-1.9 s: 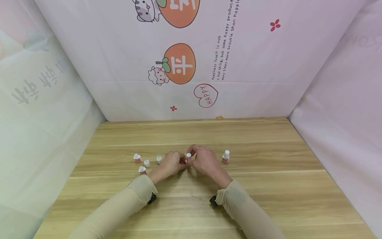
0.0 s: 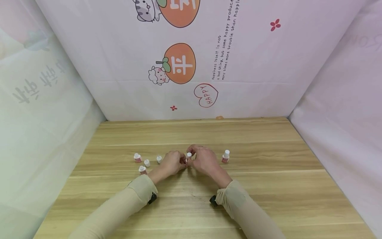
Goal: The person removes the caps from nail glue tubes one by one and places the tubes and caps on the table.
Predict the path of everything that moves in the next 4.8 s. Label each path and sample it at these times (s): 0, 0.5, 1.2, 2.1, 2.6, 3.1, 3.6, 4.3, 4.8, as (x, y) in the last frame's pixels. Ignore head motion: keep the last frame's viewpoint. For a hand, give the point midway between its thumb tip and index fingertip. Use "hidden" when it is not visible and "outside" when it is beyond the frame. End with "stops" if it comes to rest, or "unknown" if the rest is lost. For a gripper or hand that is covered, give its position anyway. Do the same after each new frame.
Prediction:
pink nail glue tube: (187, 161) (188, 161) (187, 162) (178, 165) (171, 168) (167, 169) (164, 169) stops
white brush cap: (189, 155) (190, 153) (195, 147) (191, 150) (188, 153) (181, 154) (176, 155) (172, 157) (172, 157)
left hand: (191, 165) (191, 165) (189, 166) (181, 169) (174, 173) (169, 174) (166, 173) (162, 172) (162, 173)
right hand: (192, 157) (193, 154) (196, 147) (191, 150) (189, 152) (182, 154) (178, 155) stops

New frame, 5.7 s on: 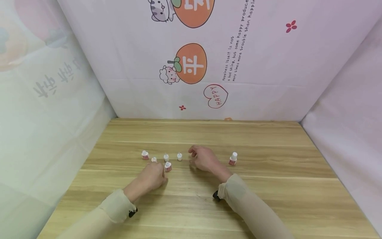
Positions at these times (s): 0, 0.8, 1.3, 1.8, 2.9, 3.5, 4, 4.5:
left hand: (168, 181) (182, 179) (189, 178) (195, 175) (207, 171) stops
right hand: (193, 157) (202, 158) (209, 158) (218, 157) (238, 156) (238, 155) (236, 158) (231, 158)

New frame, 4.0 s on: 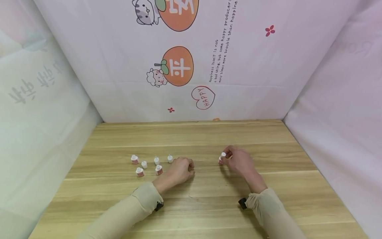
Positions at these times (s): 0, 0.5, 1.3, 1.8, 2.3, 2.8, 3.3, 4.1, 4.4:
pink nail glue tube with white cap: (222, 159) (217, 159) (204, 163) (199, 164) stops
right hand: (226, 157) (220, 157) (208, 161) (203, 163) stops

